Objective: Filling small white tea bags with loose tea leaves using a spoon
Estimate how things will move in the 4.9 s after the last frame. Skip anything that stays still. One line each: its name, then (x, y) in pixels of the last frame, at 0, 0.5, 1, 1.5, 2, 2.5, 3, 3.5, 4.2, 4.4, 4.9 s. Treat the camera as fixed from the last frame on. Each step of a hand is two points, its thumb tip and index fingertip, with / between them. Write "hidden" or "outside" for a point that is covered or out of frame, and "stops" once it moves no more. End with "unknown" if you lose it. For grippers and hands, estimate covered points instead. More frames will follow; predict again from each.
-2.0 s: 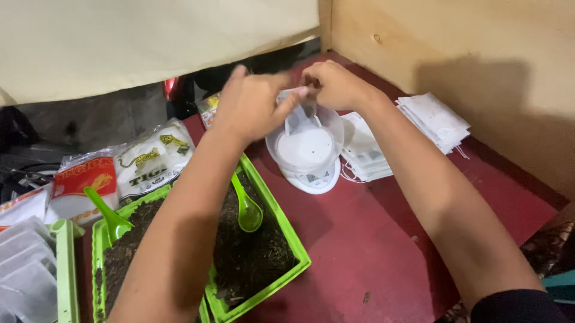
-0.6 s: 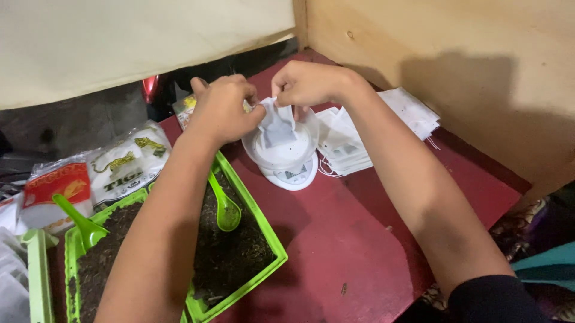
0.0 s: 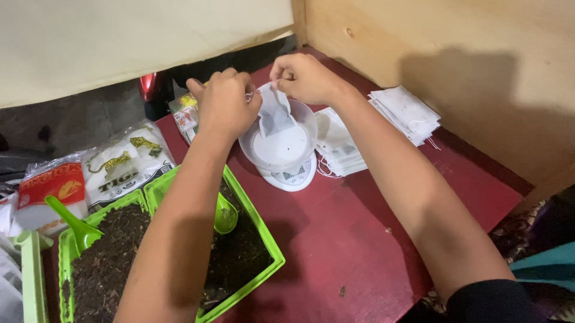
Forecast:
left hand: (253, 95)/(249, 96) (237, 98)/(236, 104) (250, 185)/(244, 182) (263, 237)/(258, 233) (261, 228)/(256, 227) (263, 227)/(256, 230) (264, 229)/(258, 231) (263, 229)/(257, 229) (242, 157)/(239, 159) (249, 112)/(240, 110) (251, 107)/(237, 82)
right hand: (275, 84)/(278, 87) (266, 76)/(264, 80) (250, 140)/(247, 141) (262, 246)/(286, 242) (274, 242)/(299, 242) (271, 246)/(293, 244) (269, 246)/(290, 243) (261, 248)/(284, 245) (285, 140)/(291, 138) (280, 97)/(280, 89) (273, 96)/(274, 92)

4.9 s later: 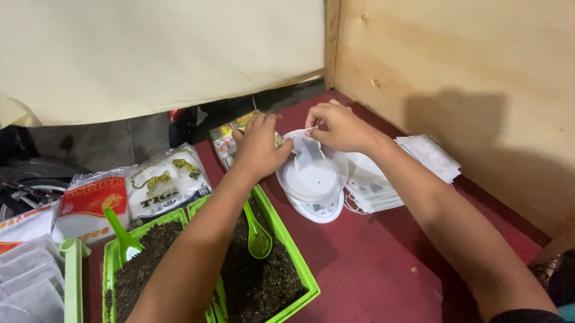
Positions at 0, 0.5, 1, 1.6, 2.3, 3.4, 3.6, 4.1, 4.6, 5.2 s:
left hand: (290, 143)/(279, 121) (289, 151)/(284, 145) (297, 149)/(292, 146) (296, 163)/(291, 157) (302, 238)/(292, 241) (275, 236)/(274, 202) (256, 239)/(258, 189) (259, 243)/(238, 248) (274, 221)/(268, 215) (291, 143)/(282, 130)
right hand: (311, 136)/(313, 132) (321, 136)/(321, 132) (321, 136)/(320, 136) (331, 152)/(330, 146) (329, 261)/(333, 259) (332, 239)/(336, 239) (346, 217)/(348, 220) (357, 203)/(368, 210) (336, 178)/(340, 183) (310, 133)/(308, 127)

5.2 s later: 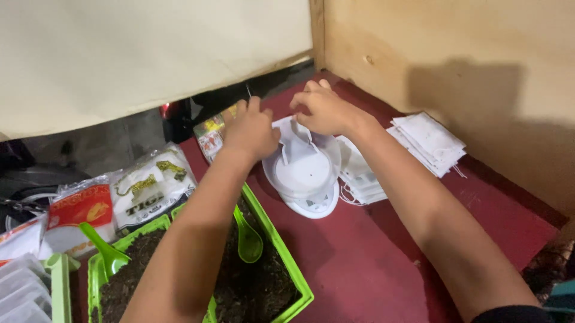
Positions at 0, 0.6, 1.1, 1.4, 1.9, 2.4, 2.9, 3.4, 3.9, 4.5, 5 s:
filled white tea bag: (293, 137) (281, 139) outside outside outside outside outside outside stops
white drawstring tea bag: hidden hidden hidden hidden hidden hidden hidden hidden (364, 167) (375, 160) (314, 155)
left hand: (278, 132)/(268, 120) (260, 142)/(255, 135) (74, 305)/(63, 300) outside outside outside outside (152, 255)/(147, 250) (345, 182)/(343, 170) (354, 158)/(355, 152) (281, 167)/(277, 160)
right hand: (297, 120)/(295, 113) (297, 127)/(296, 123) (137, 282)/(133, 281) outside outside outside outside (192, 247)/(188, 242) (379, 170)/(377, 162) (385, 162)/(378, 142) (331, 163)/(339, 158)

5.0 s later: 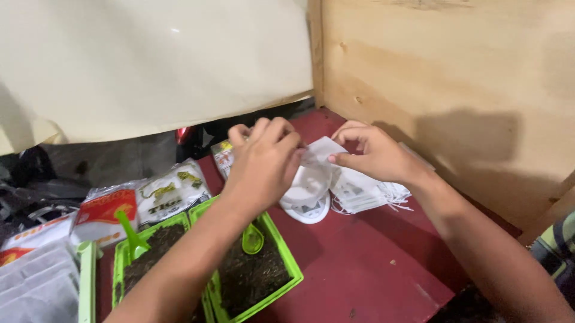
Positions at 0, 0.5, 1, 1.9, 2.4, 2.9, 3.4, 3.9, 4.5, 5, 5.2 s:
white drawstring tea bag: (322, 154) (226, 201) (174, 233) (196, 253) (195, 242) (165, 243) (182, 256) (186, 256) stops
left hand: (299, 155)/(297, 150) (192, 236)/(189, 231) (181, 243)/(179, 230) (181, 254)/(171, 257) (174, 251)/(156, 247) (176, 244)/(171, 265) (180, 258)/(173, 262) (182, 263)/(177, 263) (209, 292)/(183, 234) (201, 271)/(184, 243) (200, 274)/(185, 245)
right hand: (334, 161)/(340, 158) (247, 184)/(235, 184) (189, 219)/(174, 224) (201, 234)/(183, 228) (202, 232)/(212, 230) (180, 249)/(193, 244) (184, 248)/(181, 247) (199, 251)/(197, 251) (194, 263)/(191, 252) (199, 234)/(189, 231) (238, 215)/(231, 214)

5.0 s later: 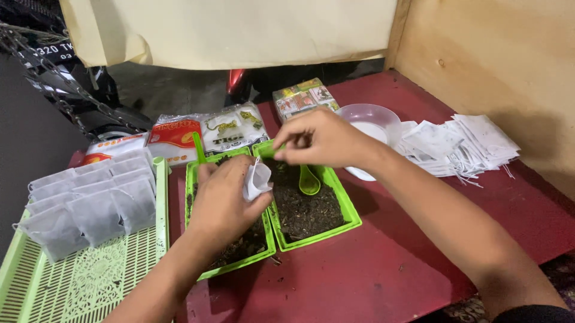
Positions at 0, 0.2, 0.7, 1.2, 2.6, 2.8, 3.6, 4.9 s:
white drawstring tea bag: (257, 181) (256, 183) (254, 183) (256, 185) (267, 151) (271, 156) (273, 160) (275, 160)
green plastic spoon: (307, 178) (307, 178) (286, 175) (283, 161) (298, 94) (305, 33) outside (296, 21)
left hand: (269, 195)/(257, 168) (267, 198)/(256, 170) (264, 196)/(253, 167) (265, 198)/(254, 171) (280, 159)/(267, 153) (283, 168)/(268, 157) (288, 171)/(275, 153) (290, 173)/(274, 156)
right hand: (280, 156)/(272, 152) (304, 155)/(296, 153) (315, 153)/(302, 148) (309, 156)/(305, 152) (306, 141)/(301, 146) (316, 110)/(314, 114) (307, 112)/(305, 114) (305, 109)/(299, 110)

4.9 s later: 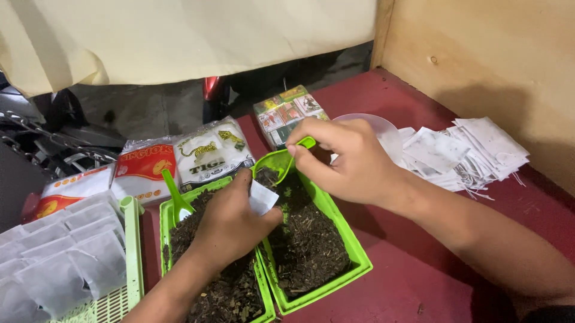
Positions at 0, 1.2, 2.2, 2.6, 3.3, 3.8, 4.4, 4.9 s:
white drawstring tea bag: (261, 198) (248, 185) (250, 191) (251, 188) (248, 184) (248, 186) (261, 196) (257, 190)
green plastic spoon: (281, 161) (287, 197) (265, 166) (275, 158) (294, 216) (288, 177) (279, 156) (285, 152)
left hand: (281, 214)/(260, 192) (269, 198)/(249, 175) (272, 199)/(253, 175) (273, 202)/(252, 177) (268, 198)/(247, 166) (275, 199)/(253, 168) (289, 200)/(268, 172) (285, 190)/(264, 169)
right hand: (293, 146)/(286, 150) (290, 175)/(279, 179) (281, 161)/(266, 162) (288, 146)/(282, 145) (289, 198)/(277, 192) (292, 152)/(285, 158) (291, 136)/(282, 142) (296, 133)/(290, 138)

